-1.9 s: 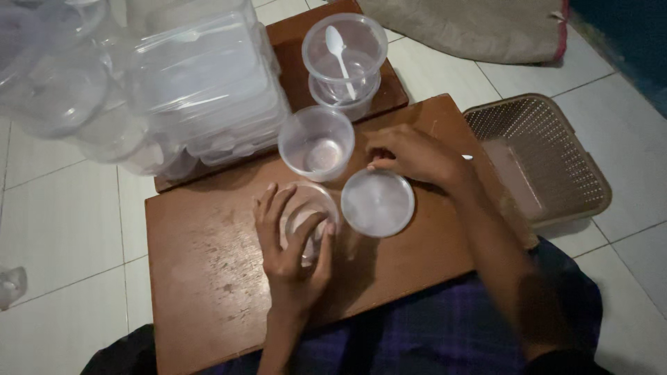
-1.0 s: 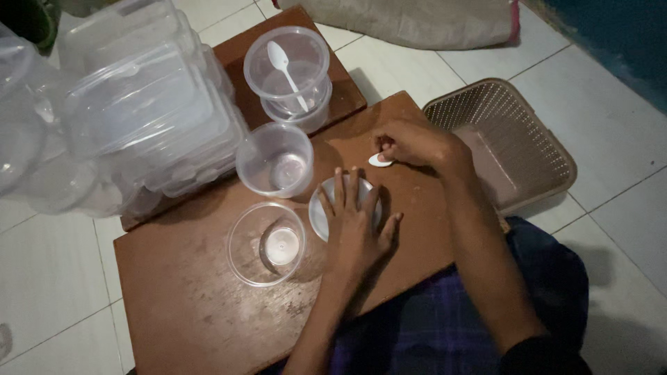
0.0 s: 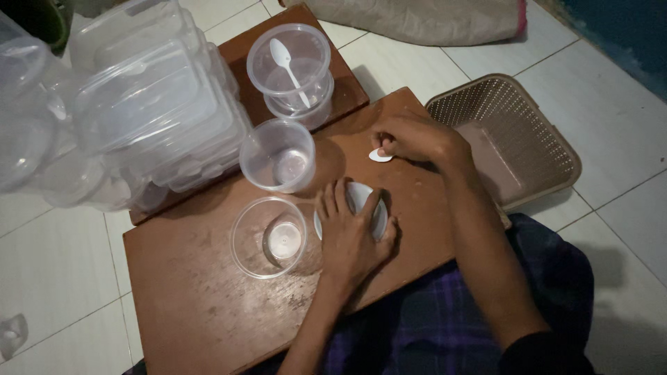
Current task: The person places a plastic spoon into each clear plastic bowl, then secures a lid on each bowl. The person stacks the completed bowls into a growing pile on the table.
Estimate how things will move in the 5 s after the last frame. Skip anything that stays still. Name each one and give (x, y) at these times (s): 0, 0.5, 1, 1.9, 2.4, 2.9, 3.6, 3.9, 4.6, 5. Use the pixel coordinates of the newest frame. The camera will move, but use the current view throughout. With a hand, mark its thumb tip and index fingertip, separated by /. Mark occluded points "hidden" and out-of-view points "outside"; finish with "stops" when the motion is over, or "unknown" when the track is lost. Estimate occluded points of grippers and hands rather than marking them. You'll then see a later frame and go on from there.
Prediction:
clear round plastic bowl: (272, 239) (272, 239) (272, 239) (272, 242) (276, 247) (270, 245) (254, 241) (253, 240) (257, 237) (249, 239)
white plastic spoon: (386, 156) (387, 156) (386, 151) (322, 189) (249, 231) (235, 259) (217, 259) (217, 259) (214, 262) (201, 272)
clear round plastic lid: (351, 214) (362, 212) (366, 204) (351, 217) (351, 217) (351, 217) (351, 217) (351, 216) (334, 228) (268, 235)
stack of clear round lids: (351, 215) (364, 213) (367, 205) (346, 218) stops
left hand: (394, 223)/(382, 188) (389, 225)/(377, 192) (395, 218)/(383, 184) (292, 256)/(285, 250) (277, 304)/(189, 252) (270, 303)/(184, 248) (258, 289)/(196, 255) (258, 288)/(201, 256) (254, 289)/(172, 257) (189, 302)/(161, 261)
right hand: (380, 155)/(386, 148) (380, 157)/(386, 146) (378, 147)/(377, 135) (313, 169)/(311, 154) (268, 213)/(272, 198) (252, 242)/(250, 231) (306, 224)/(288, 213) (302, 224)/(290, 214) (279, 216)/(266, 206) (213, 224)/(204, 216)

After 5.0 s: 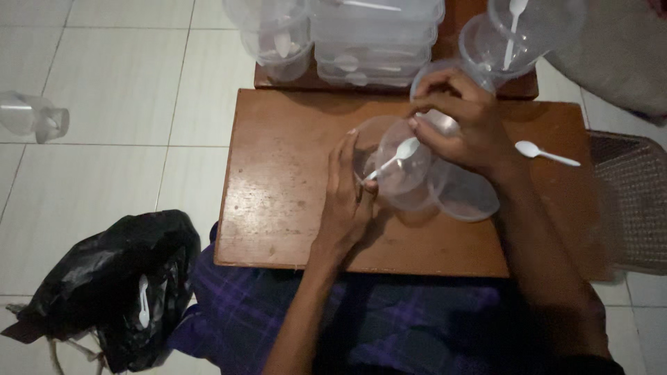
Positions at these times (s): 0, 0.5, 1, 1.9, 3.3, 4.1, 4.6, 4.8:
clear round plastic bowl: (386, 159) (393, 158) (391, 157) (361, 148) (372, 163) (372, 172) (377, 173) (380, 173)
white plastic spoon: (394, 158) (393, 156) (394, 157) (375, 143) (379, 162) (385, 165) stops
clear round plastic lid: (412, 165) (397, 155) (392, 153) (360, 145) (373, 165) (372, 175) (376, 174) (380, 175)
left hand: (378, 177)/(351, 130) (387, 179)/(348, 128) (404, 196)/(356, 132) (385, 202)/(335, 153) (343, 134)/(366, 119) (353, 137)/(374, 128) (361, 137)/(375, 129) (366, 140)/(378, 129)
right hand: (413, 124)/(414, 112) (411, 117)/(412, 108) (416, 112)/(414, 107) (426, 173)/(394, 115) (396, 125)/(374, 123) (392, 132)/(377, 129) (394, 134)/(383, 127) (397, 134)/(388, 136)

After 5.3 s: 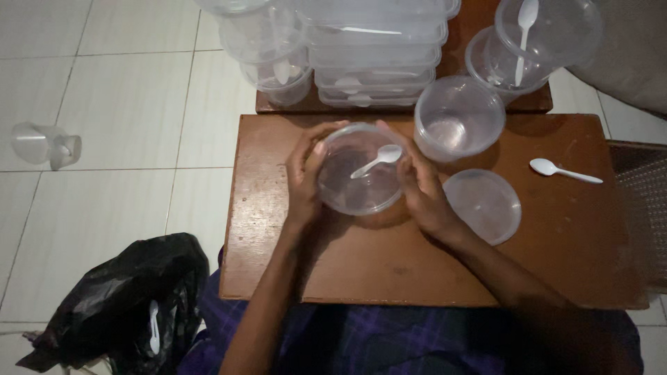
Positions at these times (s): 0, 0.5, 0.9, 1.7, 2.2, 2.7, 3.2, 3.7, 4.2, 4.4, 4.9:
clear round plastic bowl: (362, 170) (373, 165) (370, 166) (359, 159) (355, 155) (345, 151) (345, 153) (346, 152) (350, 158) (349, 160) (425, 119)
white plastic spoon: (377, 160) (387, 157) (384, 161) (361, 161) (351, 142) (338, 141) (330, 148) (332, 147) (339, 154) (336, 156) (411, 118)
clear round plastic lid: (362, 169) (373, 165) (370, 168) (359, 161) (355, 155) (345, 149) (345, 152) (346, 151) (350, 163) (349, 165) (426, 119)
left hand: (323, 139)/(342, 124) (323, 141)/(352, 126) (324, 144)/(352, 130) (309, 141)/(331, 127) (298, 141)/(330, 125) (287, 141)/(323, 128) (286, 142)/(318, 128) (289, 146)/(314, 126) (290, 161)/(315, 134) (286, 163)/(317, 134) (346, 113)/(365, 75)
right hand: (398, 162)/(385, 131) (416, 154)/(392, 122) (415, 153)/(389, 127) (411, 153)/(390, 120) (387, 164)/(384, 121) (362, 190)/(384, 119) (356, 202)/(383, 125) (353, 203)/(382, 126) (372, 195)/(391, 122) (374, 200)/(391, 125) (429, 162)/(458, 133)

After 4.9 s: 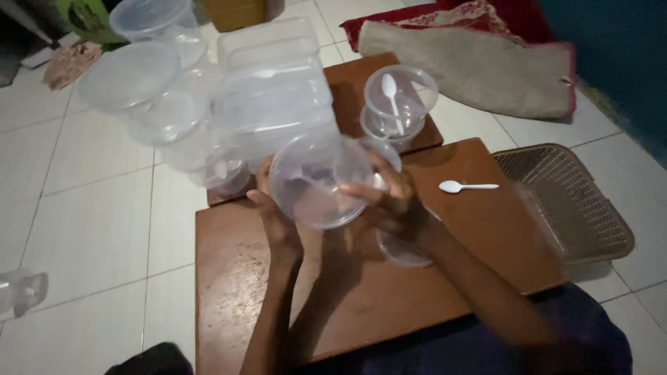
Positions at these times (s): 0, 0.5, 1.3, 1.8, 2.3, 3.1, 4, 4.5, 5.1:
clear round plastic bowl: (321, 180) (422, 77) (405, 59) stops
white plastic spoon: (313, 180) (413, 73) (401, 63) stops
clear round plastic lid: (321, 180) (424, 74) (407, 52) stops
nested clear plastic bowls: (379, 161) (368, 168) (367, 170) (365, 169) (370, 175) (379, 178) (367, 185) stops
left hand: (252, 194)/(270, 155) (386, 191)/(371, 166) (385, 195)/(376, 180) (385, 200)/(372, 182) (376, 199)/(367, 189) (385, 200)/(340, 146) (386, 200)/(343, 147) (381, 203)/(342, 147) (374, 208)/(335, 156)
right hand: (346, 209)/(347, 185) (410, 127)/(461, 95) (404, 110)/(463, 64) (406, 167)/(418, 162) (402, 193)/(410, 176) (400, 204)/(399, 162) (402, 193)/(410, 183) (402, 192)/(408, 184) (405, 171)/(401, 166)

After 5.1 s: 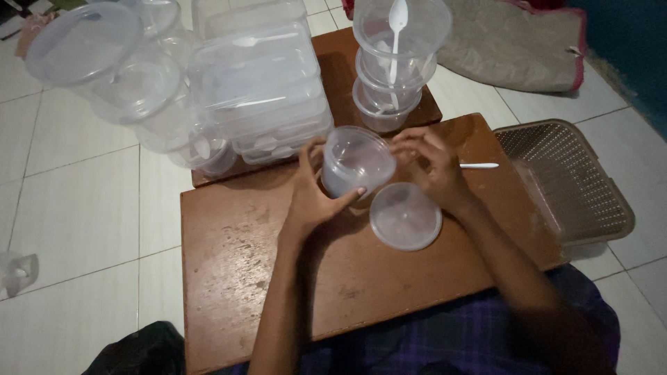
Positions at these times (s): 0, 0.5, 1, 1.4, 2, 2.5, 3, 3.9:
clear round plastic bowl: (400, 31) (400, 31) (400, 31) outside outside outside outside outside
white plastic spoon: (396, 35) (396, 35) (396, 35) outside outside outside outside outside
clear round plastic lid: (402, 23) (402, 23) (402, 23) outside outside outside outside outside
nested clear plastic bowls: (357, 164) (353, 165) (353, 164) (355, 157) (356, 154) (358, 151) (358, 150) (357, 156)
lidded clear bowl with spoon: (394, 69) (394, 69) (394, 69) (372, 24) outside outside outside outside
lidded clear bowl with spoon: (387, 103) (387, 103) (378, 89) (366, 63) (358, 32) (352, 18) (350, 16) (358, 29)
left hand: (363, 194)/(323, 137) (360, 206)/(342, 155) (353, 172)/(343, 150) (359, 164)/(353, 153) (359, 165)/(353, 156) (357, 163)/(354, 156) (354, 161)/(351, 155) (349, 163)/(349, 152)
right hand: (397, 155)/(393, 149) (397, 144)/(395, 112) (385, 142)/(387, 101) (372, 114)/(372, 74) (362, 84)/(365, 45) (352, 72)/(357, 30) (354, 73)/(359, 34) (378, 83)/(379, 78)

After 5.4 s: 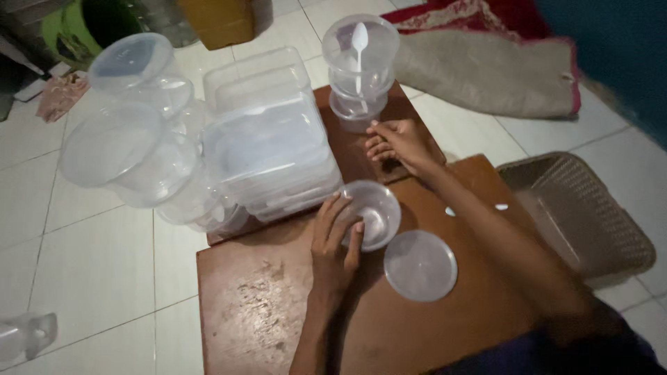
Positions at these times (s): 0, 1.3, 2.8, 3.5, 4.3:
nested clear plastic bowls: (366, 215) (363, 227) (336, 233) (341, 231) (341, 231)
clear round plastic bowl: hidden (369, 198) (393, 189) stops
white plastic spoon: (497, 207) (497, 207) (497, 207) (472, 201) (441, 180)
left hand: (356, 224)/(355, 211) (375, 268)/(336, 198) (388, 242)/(378, 220) (460, 274)/(460, 245) (455, 307)/(458, 258)
right hand: (375, 124)/(369, 134) (406, 222)/(407, 217) (457, 206)/(451, 195) (448, 195)/(447, 187) (443, 159)/(442, 149)

